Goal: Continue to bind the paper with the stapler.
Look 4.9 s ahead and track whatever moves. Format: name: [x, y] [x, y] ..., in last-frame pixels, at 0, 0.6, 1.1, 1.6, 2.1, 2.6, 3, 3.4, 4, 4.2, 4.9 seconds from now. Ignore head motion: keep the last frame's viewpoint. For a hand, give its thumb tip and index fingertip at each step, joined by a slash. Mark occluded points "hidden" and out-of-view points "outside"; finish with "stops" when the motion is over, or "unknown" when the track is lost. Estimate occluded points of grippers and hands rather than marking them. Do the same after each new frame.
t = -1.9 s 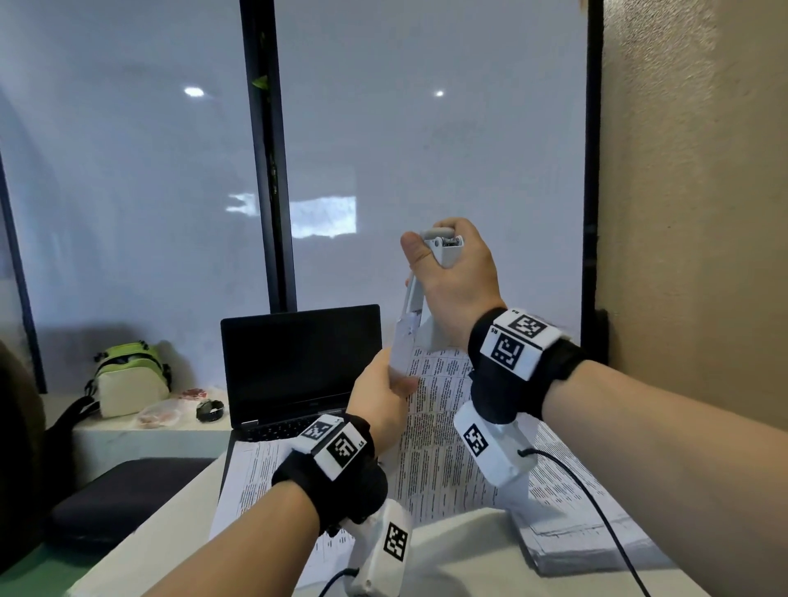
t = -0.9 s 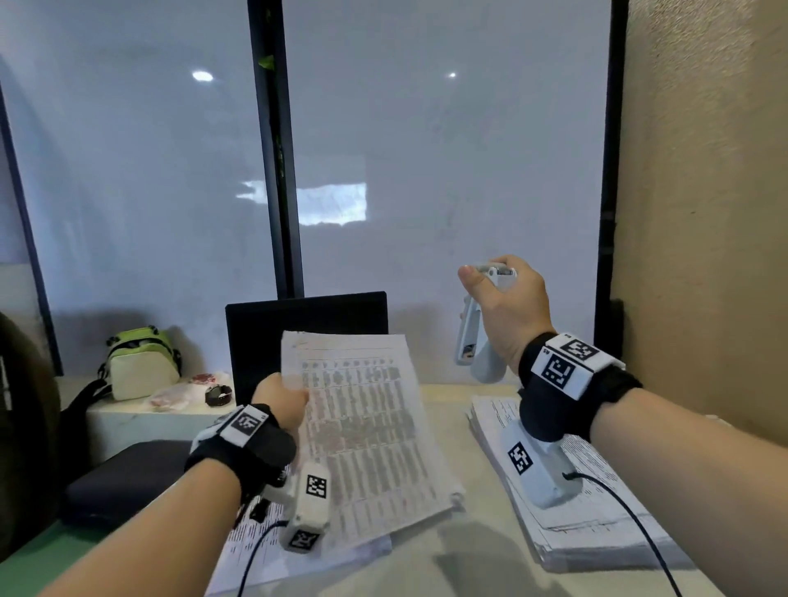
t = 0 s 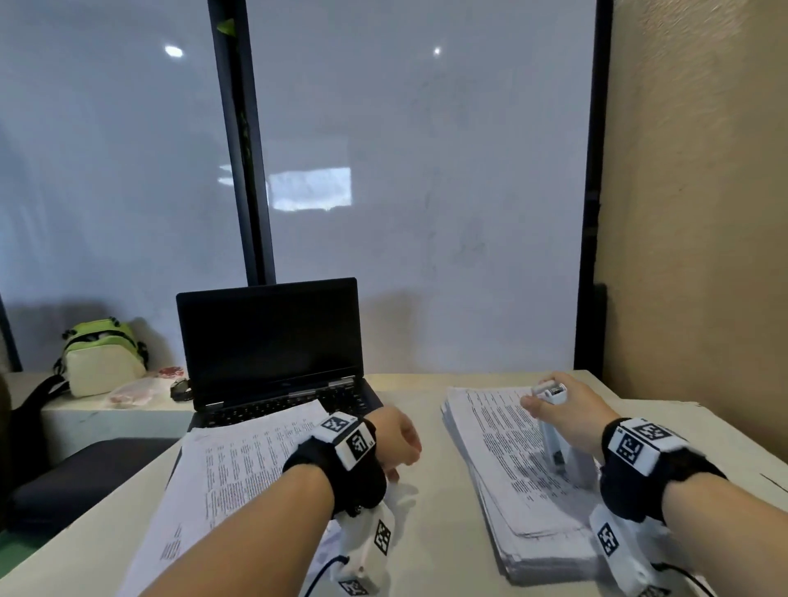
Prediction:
white stapler: [560, 433] [560, 433] [561, 433] [561, 431] [563, 431] [575, 411] [540, 398] [525, 400] [485, 394] [477, 391] [484, 402]
set of printed sheets: [520, 455] [533, 456] [533, 453] [534, 455] [536, 453] [524, 410] [466, 394] [450, 378] [389, 377] [391, 364] [393, 415]
left hand: [415, 451]/[420, 451] [472, 421]/[467, 418] [486, 412]/[492, 397] [487, 413]/[485, 397] [483, 412]/[487, 424] [454, 383]/[453, 388] [413, 393]/[406, 397] [384, 496]/[359, 499] [331, 337]/[321, 330] [336, 319]/[340, 317] [330, 314]/[321, 296]
right hand: [519, 398]/[535, 396] [524, 403]/[536, 386] [523, 405]/[531, 399] [522, 405]/[535, 403] [524, 404]/[530, 397] [556, 410]/[554, 394] [535, 401]/[509, 376] [515, 397]/[494, 374] [478, 397]/[450, 375] [468, 397]/[446, 376] [473, 404]/[449, 374]

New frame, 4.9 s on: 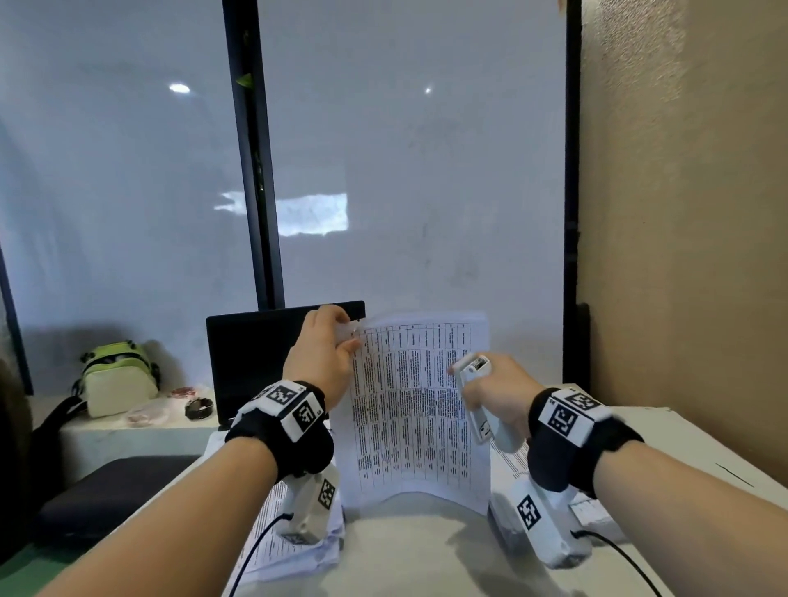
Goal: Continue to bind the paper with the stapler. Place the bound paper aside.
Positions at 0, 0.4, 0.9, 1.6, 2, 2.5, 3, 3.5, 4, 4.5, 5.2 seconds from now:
white stapler: [481, 401] [479, 402] [481, 401] [484, 398] [436, 266] [389, 264] [385, 271] [460, 375] [540, 424] [546, 430] [547, 431]
set of printed sheets: [412, 409] [411, 408] [409, 411] [416, 411] [420, 415] [420, 425] [407, 435] [315, 494] [272, 491] stops
set of printed sheets: [536, 486] [536, 486] [536, 486] [536, 486] [536, 486] [536, 486] [536, 486] [536, 486] [536, 486] [535, 441] [549, 419]
left hand: [355, 331]/[347, 317] [354, 336]/[352, 317] [347, 354]/[327, 329] [346, 377]/[350, 370] [355, 373]/[363, 363] [367, 358]/[364, 368] [337, 382]/[338, 382] [271, 420]/[274, 399] [426, 443]/[432, 442] [474, 424]/[444, 403] [493, 429]/[491, 418]
right hand: [473, 403]/[452, 379] [470, 403]/[444, 377] [470, 400]/[450, 377] [468, 385]/[460, 365] [413, 231]/[433, 228] [368, 214]/[382, 221] [374, 215]/[385, 229] [436, 328]/[458, 333] [508, 396]/[520, 392] [519, 406]/[522, 401] [518, 407]/[520, 403]

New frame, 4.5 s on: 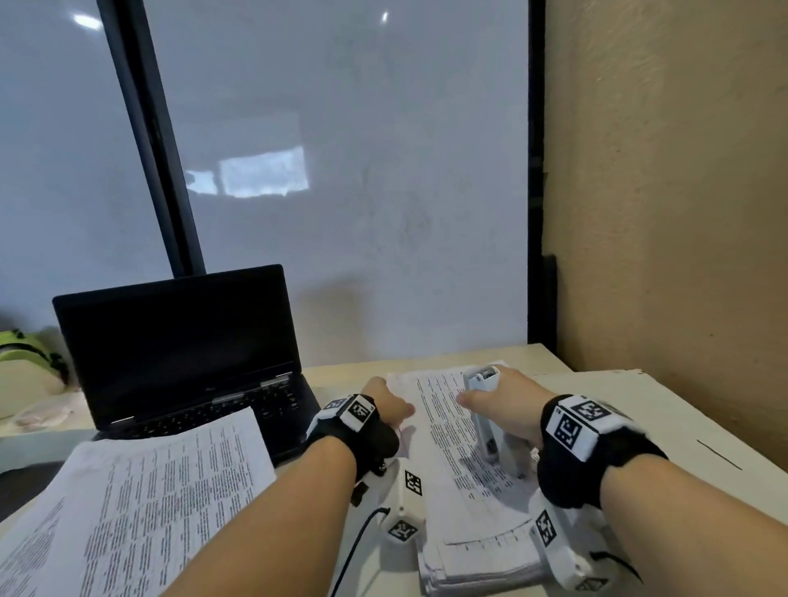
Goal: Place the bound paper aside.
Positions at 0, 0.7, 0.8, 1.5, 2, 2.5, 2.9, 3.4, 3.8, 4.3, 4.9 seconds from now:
white stapler: [494, 418] [495, 419] [499, 418] [491, 428] [498, 425] [417, 401] [428, 395] [411, 393] [401, 468] [422, 453] [431, 454]
set of printed sheets: [462, 455] [477, 431] [471, 434] hidden [163, 515] hidden hidden hidden hidden hidden hidden
left hand: [413, 409]/[382, 384] [432, 418]/[432, 403] [433, 410]/[423, 377] [276, 353]/[269, 338] [295, 530]/[253, 544] [241, 318]/[199, 309] [234, 348]/[246, 362] [186, 290]/[169, 286] [250, 351]/[227, 338] [273, 352]/[259, 341] [200, 288]/[202, 288]
right hand: [459, 390]/[465, 382] [459, 390]/[462, 386] [462, 391]/[466, 387] [424, 403]/[434, 387] [434, 388]/[463, 387] [340, 381]/[345, 356] [354, 382]/[355, 357] [346, 357]/[357, 338] [332, 451]/[351, 424] [360, 420]/[383, 412] [365, 417]/[390, 414]

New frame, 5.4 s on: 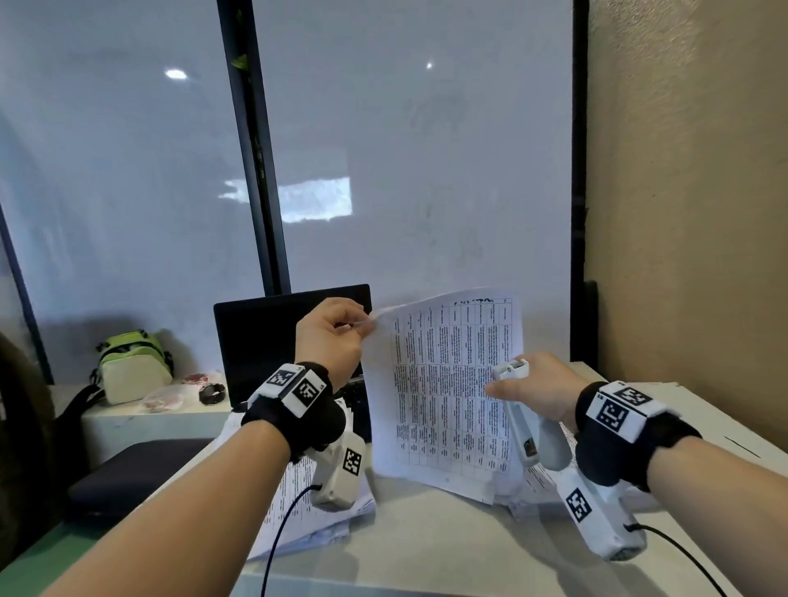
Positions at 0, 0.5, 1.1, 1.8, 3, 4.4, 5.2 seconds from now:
white stapler: [527, 415] [537, 412] [585, 383] [532, 395] [506, 432] [567, 428] [549, 419]
set of printed sheets: [446, 391] [449, 388] [503, 358] [447, 383] [409, 396] [399, 407] [413, 432]
printed sheets with red lettering: hidden hidden [398, 383] [351, 390] [444, 478] [444, 478] hidden
left hand: [373, 325]/[374, 325] [355, 323]/[355, 329] [315, 318]/[323, 333] [342, 296]/[347, 303] [362, 369]/[363, 353] [359, 379]/[352, 368] [362, 400]/[369, 399]
right hand: [483, 388]/[500, 386] [492, 384]/[504, 380] [535, 350]/[544, 345] [486, 368]/[492, 360] [467, 405]/[469, 393] [549, 428]/[533, 412] [537, 417]/[529, 416]

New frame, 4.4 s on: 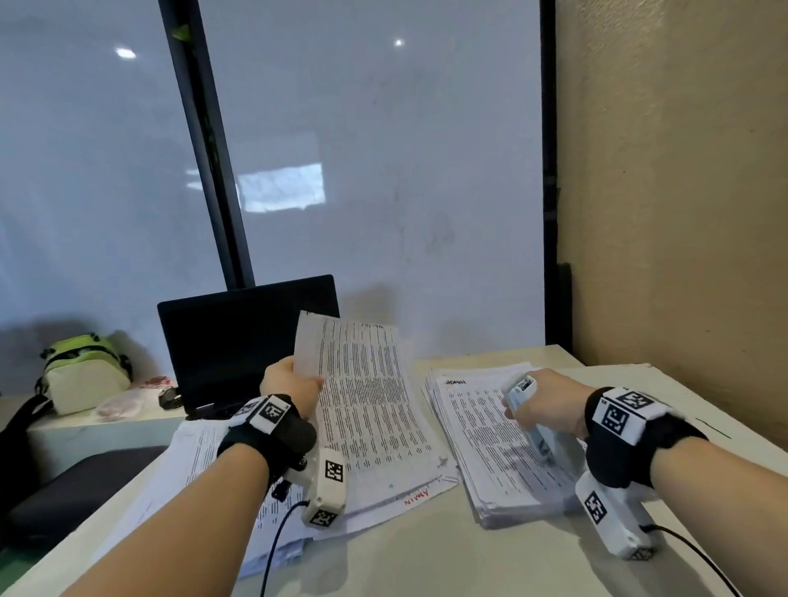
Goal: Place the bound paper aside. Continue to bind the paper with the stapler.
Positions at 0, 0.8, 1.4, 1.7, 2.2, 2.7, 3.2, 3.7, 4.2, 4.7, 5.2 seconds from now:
white stapler: [537, 421] [518, 410] [534, 381] [581, 385] [586, 394] [529, 356] [518, 399] [391, 219] [362, 221] [363, 228] [412, 277]
set of printed sheets: [363, 406] [380, 432] [430, 366] [495, 414] [519, 434] [450, 347] [435, 371] [444, 392] [434, 403] [444, 421] [351, 417]
printed sheets with red lettering: [412, 492] hidden hidden [540, 467] [527, 476] [507, 490] stops
left hand: [318, 379]/[310, 367] [324, 400]/[331, 400] [373, 343]/[374, 333] [433, 384]/[441, 380] [445, 408]/[447, 410] [382, 327]/[376, 329] [386, 356]/[377, 349] [387, 357]/[390, 339] [389, 356]/[392, 340] [402, 359]/[407, 343] [286, 409]/[281, 400]
right hand: [518, 422]/[503, 405] [507, 411]/[499, 409] [527, 384]/[495, 364] [574, 393]/[569, 379] [583, 399]/[570, 389] [514, 359]/[486, 336] [497, 383]/[488, 364] [371, 172]/[398, 178] [342, 159]/[370, 172] [347, 157]/[362, 177] [409, 202]/[425, 223]

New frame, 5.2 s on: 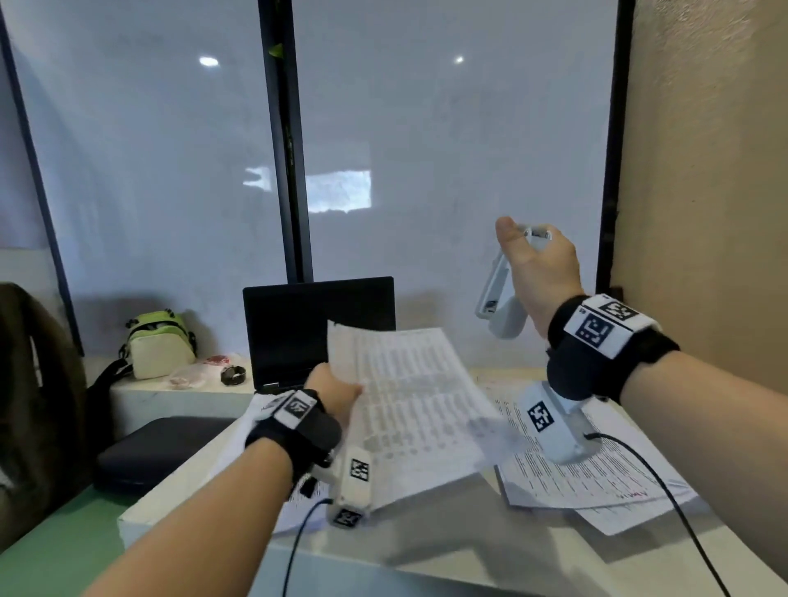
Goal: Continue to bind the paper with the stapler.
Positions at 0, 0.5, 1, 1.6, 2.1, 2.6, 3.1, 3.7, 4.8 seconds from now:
white stapler: [508, 283] [574, 389] [679, 428] [719, 476] outside [746, 465] [749, 499] [749, 499] hidden
set of printed sheets: [412, 406] [366, 451] [335, 447] stops
printed sheets with red lettering: [573, 462] [573, 462] [647, 433] [697, 431] [686, 428] [668, 426] [677, 423] [672, 424] [680, 356]
left hand: [356, 392]/[351, 384] [366, 404]/[361, 387] [523, 457]/[512, 459] [553, 436]/[540, 439] [529, 429]/[524, 419] [515, 433]/[509, 432] [525, 432]/[507, 432] [525, 421]/[501, 425] [551, 338]/[491, 308]
right hand: [502, 219]/[513, 238] [534, 347]/[561, 339] [626, 375]/[644, 390] [658, 439]/[681, 447] [723, 424]/[746, 431] [679, 428]/[700, 441] [677, 446]/[689, 458] [661, 467]/[657, 449] [638, 347]/[648, 307]

